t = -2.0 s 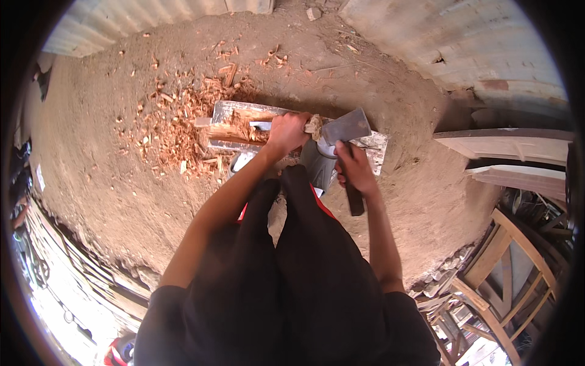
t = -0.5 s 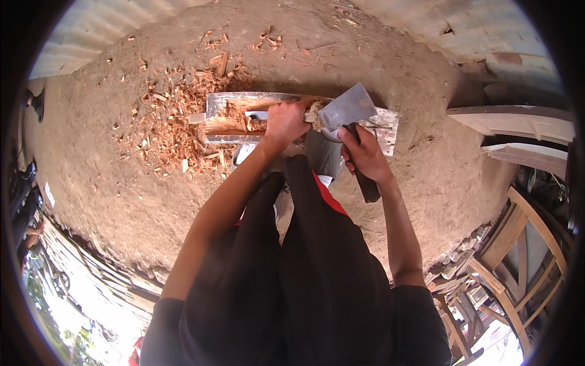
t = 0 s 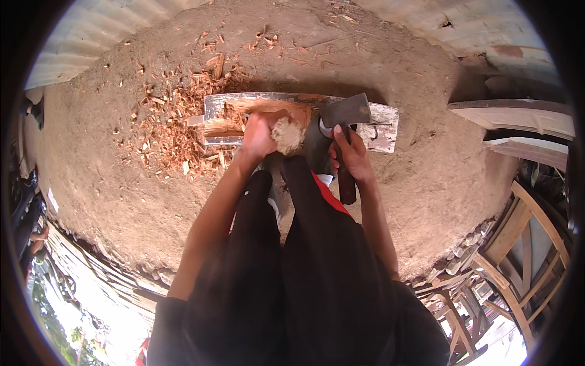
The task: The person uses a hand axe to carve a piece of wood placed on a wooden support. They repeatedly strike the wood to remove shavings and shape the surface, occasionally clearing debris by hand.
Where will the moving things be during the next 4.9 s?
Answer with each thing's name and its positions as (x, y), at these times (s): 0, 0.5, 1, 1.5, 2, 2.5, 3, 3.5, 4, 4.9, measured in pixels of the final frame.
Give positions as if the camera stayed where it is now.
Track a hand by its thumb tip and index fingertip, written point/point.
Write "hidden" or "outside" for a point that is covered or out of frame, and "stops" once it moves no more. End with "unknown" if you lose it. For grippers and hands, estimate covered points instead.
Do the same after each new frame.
hand axe with dark wooden handle: (345, 135) (346, 131) (376, 127) (351, 136) (361, 136) (357, 134) (344, 133) (359, 133) (373, 140) (365, 126)
chisel with frayed wooden handle: (268, 127) (295, 131) (292, 119) (287, 120) (288, 117) (284, 119) (284, 116) (282, 119) (282, 127) (283, 115)
left hand: (294, 126)/(287, 125) (312, 144)/(314, 130) (310, 123)/(310, 113) (303, 123)/(306, 113) (303, 120)/(305, 107) (303, 121)/(303, 107) (300, 117)/(303, 99) (298, 120)/(299, 109) (295, 132)/(307, 113) (295, 115)/(307, 94)
right hand: (337, 126)/(332, 137) (345, 121)/(335, 132) (364, 138)/(358, 126) (343, 146)/(347, 142) (351, 135)/(350, 134) (351, 139)/(351, 136) (339, 139)/(339, 135) (353, 138)/(352, 134) (369, 145)/(364, 143) (353, 126)/(354, 122)

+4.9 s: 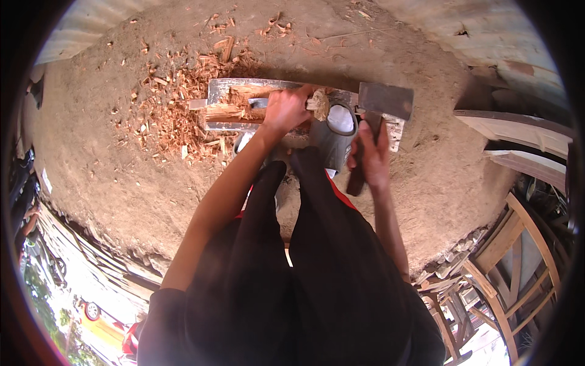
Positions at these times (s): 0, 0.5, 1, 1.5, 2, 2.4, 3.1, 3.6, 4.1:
hand axe with dark wooden handle: (375, 124) (355, 118) (367, 116) (347, 116) (356, 116) (371, 111) (367, 114) (369, 99) (342, 74)
chisel with frayed wooden handle: (290, 104) (286, 104) (284, 99) (282, 103) (266, 105) (286, 102) (285, 102) (278, 91) (274, 86)
left hand: (303, 106)/(317, 86) (303, 104)/(305, 91) (300, 100)/(302, 88) (298, 100)/(302, 87) (287, 99)/(281, 91) (302, 102)/(304, 88) (303, 102)/(303, 86) (292, 86)/(286, 76) (290, 85)/(278, 75)
right hand: (363, 122)/(363, 118) (348, 123)/(347, 123) (357, 116)/(356, 113) (337, 127)/(338, 119) (351, 123)/(346, 119) (367, 115)/(359, 109) (364, 120)/(356, 116) (361, 106)/(356, 102) (329, 88)/(334, 89)

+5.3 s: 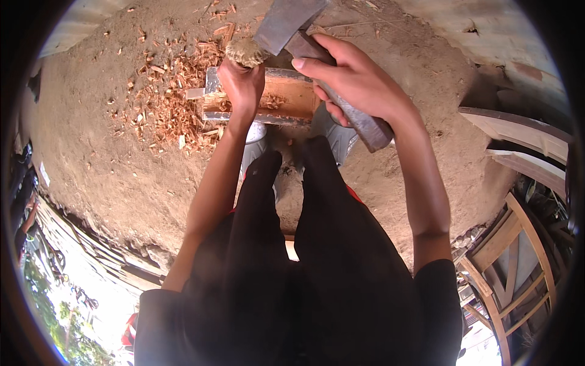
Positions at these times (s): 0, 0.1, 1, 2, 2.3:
hand axe with dark wooden handle: (309, 53) (308, 51) (327, 37) (361, 102) (321, 107)
chisel with frayed wooden handle: (244, 66) (244, 66) (218, 65) (180, 111) (238, 104)
left hand: (261, 54)/(255, 47) (258, 54)/(255, 48) (225, 38)/(229, 52) (189, 102)/(187, 98) (248, 100)/(249, 94)
right hand: (297, 61)/(302, 61) (297, 63)/(302, 62) outside (351, 116)/(345, 101) (313, 127)/(311, 105)

